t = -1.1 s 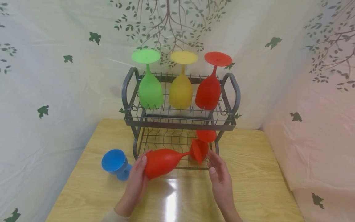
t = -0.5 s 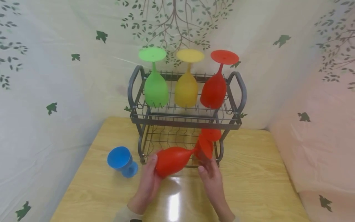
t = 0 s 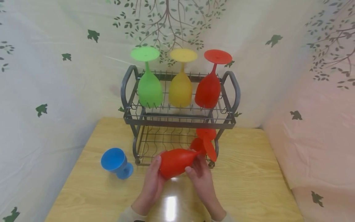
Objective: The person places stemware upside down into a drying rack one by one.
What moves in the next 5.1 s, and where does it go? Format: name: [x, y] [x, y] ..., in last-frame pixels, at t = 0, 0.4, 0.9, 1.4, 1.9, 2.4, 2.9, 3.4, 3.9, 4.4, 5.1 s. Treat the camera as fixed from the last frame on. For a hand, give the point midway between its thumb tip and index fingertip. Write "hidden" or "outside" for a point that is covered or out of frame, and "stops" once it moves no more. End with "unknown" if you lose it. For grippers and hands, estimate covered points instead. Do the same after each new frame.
red plastic wine glass: [183, 160] [182, 161] [182, 159] [183, 152] [180, 146] [178, 145] stops
left hand: [164, 153] [164, 154] [157, 158] [159, 164] [162, 169] [162, 171] [162, 171] [163, 172] [162, 171] [161, 166] [145, 156]
right hand: [189, 158] [187, 159] [187, 158] [184, 151] [180, 146] [178, 145] [177, 144] [177, 145] [179, 146] [183, 151] [189, 157]

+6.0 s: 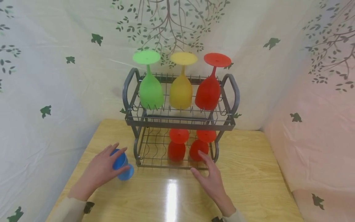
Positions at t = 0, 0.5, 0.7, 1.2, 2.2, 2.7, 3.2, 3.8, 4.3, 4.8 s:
blue plastic wine glass: [120, 163] [119, 163] [121, 166] [124, 171] [134, 172] [144, 170] [152, 166] [166, 165] [173, 164] [174, 164]
left hand: [129, 158] [125, 157] [124, 158] [121, 159] [119, 158] [127, 158] [135, 157] [148, 157] [154, 158] [156, 158]
right hand: [195, 160] [196, 160] [196, 160] [196, 161] [190, 162] [189, 161] [191, 165] [185, 166] [182, 165] [182, 163]

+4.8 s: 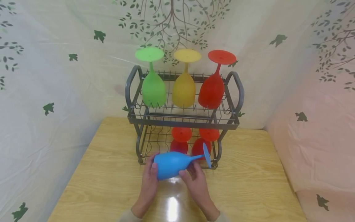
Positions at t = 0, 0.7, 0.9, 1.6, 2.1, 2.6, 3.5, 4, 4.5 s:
blue plastic wine glass: [177, 163] [177, 160] [176, 157] [171, 153] [164, 150] [160, 148] [156, 146] stops
left hand: [158, 157] [149, 158] [148, 161] [144, 166] stops
right hand: [185, 162] [184, 159] [183, 157] [175, 152] [169, 150] [162, 146] [157, 144] stops

